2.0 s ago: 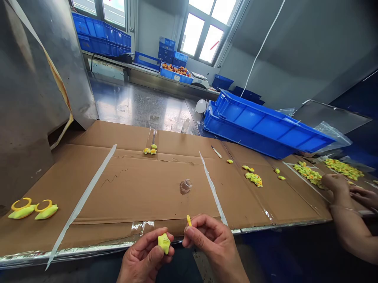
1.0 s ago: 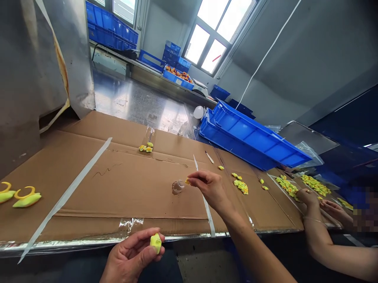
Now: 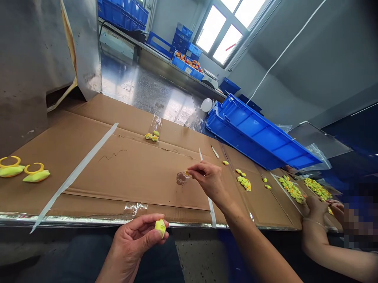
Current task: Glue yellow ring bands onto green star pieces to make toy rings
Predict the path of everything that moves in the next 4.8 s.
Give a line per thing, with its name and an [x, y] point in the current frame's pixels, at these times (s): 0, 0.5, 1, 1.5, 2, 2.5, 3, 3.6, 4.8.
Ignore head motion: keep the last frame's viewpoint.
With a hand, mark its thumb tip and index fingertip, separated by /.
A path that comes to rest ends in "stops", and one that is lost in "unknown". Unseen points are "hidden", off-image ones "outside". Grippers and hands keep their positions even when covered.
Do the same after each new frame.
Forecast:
green star piece: [160, 228] [160, 228] [160, 226] [161, 225] [161, 226] [165, 219] [162, 228] [162, 227] [161, 238]
yellow ring band: [188, 172] [188, 173] [194, 170] [191, 171] [193, 174] [198, 192] [171, 220] [169, 218] [167, 233]
left hand: [164, 226]/[164, 216] [165, 226]/[164, 217] [164, 224]/[163, 214] [163, 225]/[162, 215] [164, 226]/[162, 216] [168, 223]/[165, 208] [162, 235]/[163, 216] [165, 232]/[163, 215] [168, 244]/[161, 232]
right hand: [190, 170]/[187, 173] [190, 171]/[187, 173] [195, 165]/[195, 168] [192, 167]/[193, 169] [192, 170]/[194, 171] [198, 185]/[199, 186] [171, 218]/[172, 215] [170, 215]/[170, 213] [168, 229]/[166, 236]

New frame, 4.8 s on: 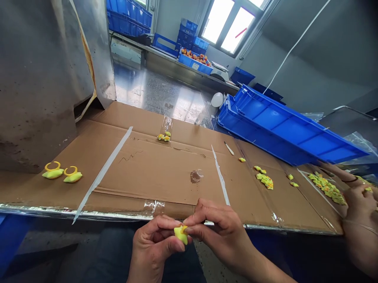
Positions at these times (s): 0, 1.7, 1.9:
right hand: [186, 226]/[184, 232] [210, 267]/[209, 252] [209, 272]/[206, 257]

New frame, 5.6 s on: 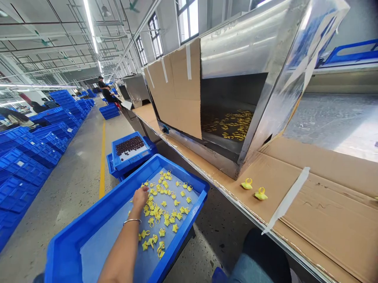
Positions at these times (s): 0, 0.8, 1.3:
assembled star toy ring: hidden [150, 185] [229, 252]
left hand: [151, 191]/[149, 189] [153, 185]/[151, 183] [228, 261]/[229, 246]

